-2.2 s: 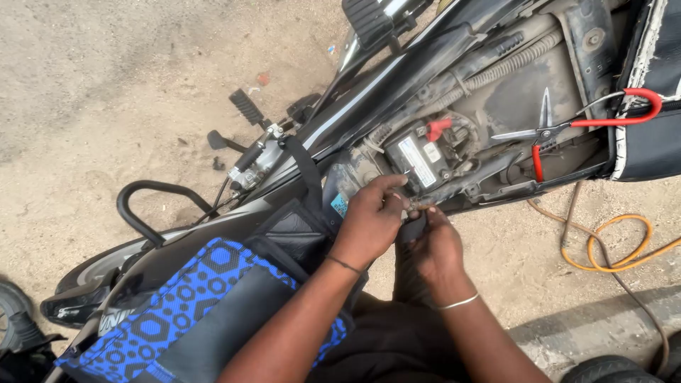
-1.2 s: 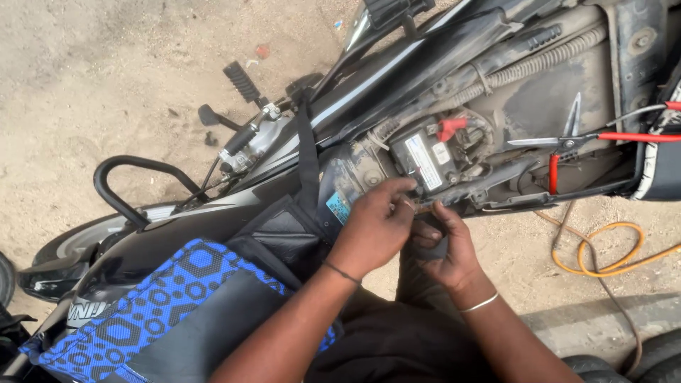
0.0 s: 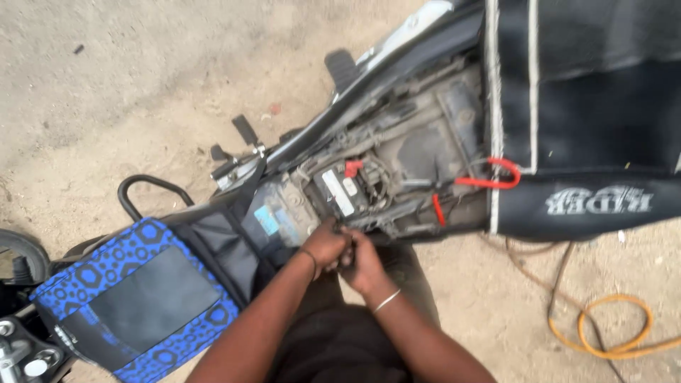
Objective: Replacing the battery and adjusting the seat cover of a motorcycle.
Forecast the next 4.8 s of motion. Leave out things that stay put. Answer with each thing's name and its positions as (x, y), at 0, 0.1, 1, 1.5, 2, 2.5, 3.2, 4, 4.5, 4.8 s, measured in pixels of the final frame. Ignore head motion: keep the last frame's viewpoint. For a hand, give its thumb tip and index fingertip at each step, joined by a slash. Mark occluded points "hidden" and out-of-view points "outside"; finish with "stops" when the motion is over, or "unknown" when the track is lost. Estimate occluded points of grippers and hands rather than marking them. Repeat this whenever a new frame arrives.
black tank cover strap: (347, 251) (350, 248) (357, 244) (352, 239) (354, 241) (354, 241) (353, 241) (378, 247) (370, 249) (344, 269)
left hand: (349, 238)/(345, 228) (350, 236)/(334, 215) (357, 232)/(330, 210) (347, 216)/(346, 222) (353, 224)/(338, 219) (352, 226)/(342, 229) (349, 227)/(346, 234) (357, 222)/(355, 219) (349, 233)/(342, 227) (345, 285)/(353, 285)
right hand: (348, 225)/(348, 234) (347, 228)/(344, 238) (364, 217)/(341, 221) (361, 212)/(339, 219) (357, 215)/(339, 222) (358, 222)/(348, 228) (356, 217)/(354, 242) (396, 247)/(385, 243) (406, 247)/(399, 239) (355, 268)/(334, 243)

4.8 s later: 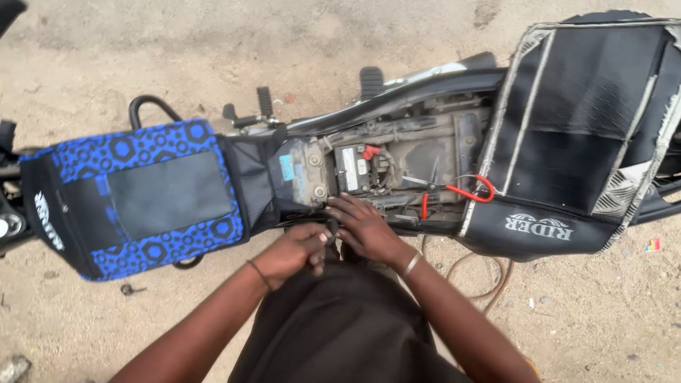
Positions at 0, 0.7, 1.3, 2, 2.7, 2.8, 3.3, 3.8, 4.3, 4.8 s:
black tank cover strap: (331, 228) (348, 209) (344, 183) (347, 205) (344, 215) (351, 228) (354, 225) (347, 190) (337, 191) (346, 204)
left hand: (327, 241)/(332, 246) (303, 221)/(295, 203) (325, 219)/(319, 212) (322, 207)/(318, 207) (356, 214)/(345, 217) (357, 204)/(353, 222) (342, 200)/(352, 215) (348, 196)/(358, 206) (371, 210)/(370, 215) (376, 206)/(371, 191)
right hand: (340, 231)/(333, 202) (356, 200)/(351, 214) (354, 195)/(354, 216) (341, 227)/(338, 243) (356, 252)/(346, 237) (360, 273)/(350, 255) (365, 252)/(366, 260) (352, 187)/(352, 182) (326, 196)/(318, 185) (326, 215)/(321, 198)

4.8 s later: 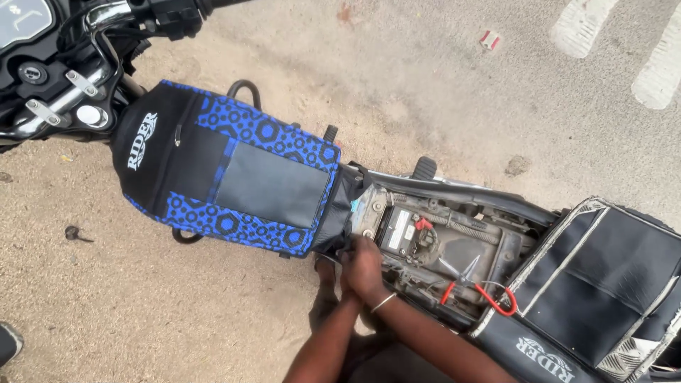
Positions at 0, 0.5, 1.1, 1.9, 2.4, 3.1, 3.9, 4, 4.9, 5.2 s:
black tank cover strap: (348, 249) (348, 246) (357, 245) (355, 247) (375, 261) (379, 250) (349, 243) (347, 246) (363, 262) (359, 255)
left hand: (357, 263)/(361, 248) (370, 261)/(369, 251) (380, 261)/(368, 253) (359, 245)/(359, 239) (355, 243)/(355, 248) (360, 243)/(363, 252) (359, 253)/(360, 259) (356, 249)/(358, 260) (344, 249)/(346, 251) (343, 239)/(339, 249)
right hand: (347, 253)/(351, 237) (348, 248)/(349, 235) (346, 245)/(350, 236) (351, 263)/(346, 254) (384, 277)/(392, 272) (400, 266)/(399, 273) (340, 237)/(334, 225) (338, 241)/(335, 230) (367, 279)/(358, 274) (369, 272)/(374, 267)

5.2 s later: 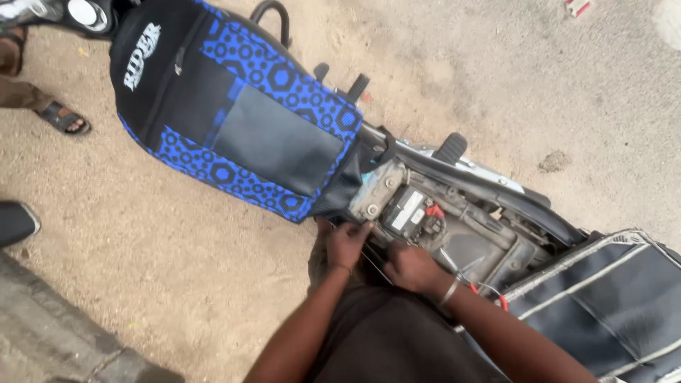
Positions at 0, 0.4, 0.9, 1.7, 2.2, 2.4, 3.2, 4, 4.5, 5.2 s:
black tank cover strap: (380, 240) (386, 235) (392, 218) (366, 216) (392, 221) stops
black tank cover strap: (386, 149) (386, 149) (394, 133) (384, 142) (372, 138) (375, 136) (385, 134) (399, 167) (385, 141) (401, 140)
left hand: (370, 225)/(362, 232) (380, 218)/(366, 229) (376, 147)/(379, 141) (401, 134)/(405, 130) (379, 168)/(384, 160) (377, 173)/(379, 169) (377, 173)/(378, 162) (386, 179)/(383, 167) (391, 175)/(391, 164) (389, 167)/(387, 159)
right hand: (389, 265)/(395, 261) (401, 258)/(404, 258) (418, 226)/(413, 231) (383, 219)/(389, 216) (372, 180)/(359, 175) (375, 183)/(370, 178) (386, 171)/(374, 168) (396, 188)/(408, 175) (411, 174)/(426, 163) (401, 169)/(408, 145)

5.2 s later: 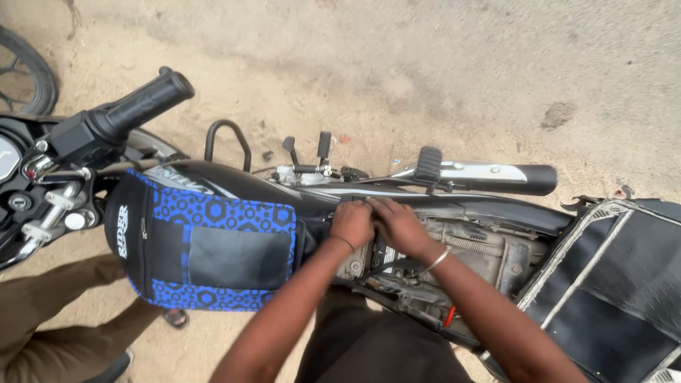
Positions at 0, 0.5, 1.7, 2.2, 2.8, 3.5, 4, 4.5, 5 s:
black tank cover strap: (360, 200) (349, 211) (358, 216) (376, 208) (400, 241) (327, 206) (376, 219) stops
left hand: (373, 221)/(369, 213) (314, 191)/(300, 185) (315, 191)/(300, 200) (308, 196)/(312, 181) (415, 257)/(420, 236) (342, 172)/(340, 166) (374, 214)/(382, 203) (377, 216)/(376, 210) (371, 226)/(387, 191)
right hand: (375, 226)/(369, 200) (380, 234)/(372, 211) (400, 227)/(391, 209) (390, 246)/(385, 222) (395, 264)/(407, 249) (301, 285)/(295, 254) (365, 242)/(380, 227) (373, 230)/(377, 216) (363, 237)/(379, 218)

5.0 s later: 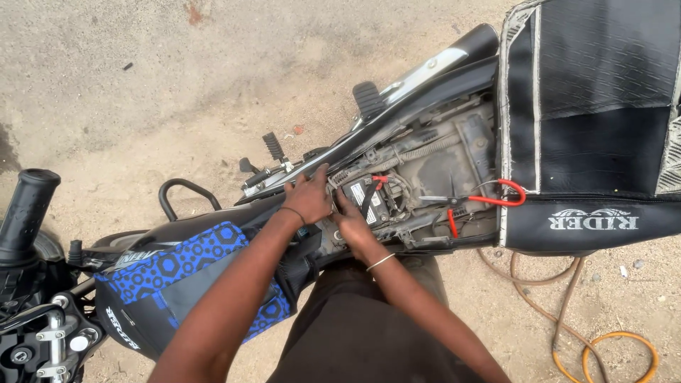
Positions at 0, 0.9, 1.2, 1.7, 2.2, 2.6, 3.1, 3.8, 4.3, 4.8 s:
red-handled scissors: (465, 199) (465, 199) (465, 199) (480, 207) (465, 216) (427, 235) (366, 246) (355, 230) (356, 229) (375, 256)
black tank cover strap: (331, 191) hidden hidden (307, 251) (310, 242) (308, 239) (299, 234) (303, 231) (307, 229) (313, 233)
left hand: (328, 199)/(323, 162) (345, 198)/(331, 153) (340, 202)/(323, 156) (339, 205)/(331, 170) (335, 210)/(328, 159) (326, 201)/(325, 150) (339, 189)/(326, 148) (331, 191)/(327, 172) (327, 189)/(328, 175) (295, 200)/(303, 191)
right hand: (331, 214)/(340, 190) (316, 207)/(318, 199) (320, 219)/(326, 196) (457, 227)/(474, 202) (458, 230)/(459, 199) (414, 258)/(429, 216) (348, 256)/(350, 233) (336, 244)/(342, 237) (341, 247)/(344, 237) (361, 267)/(364, 246)

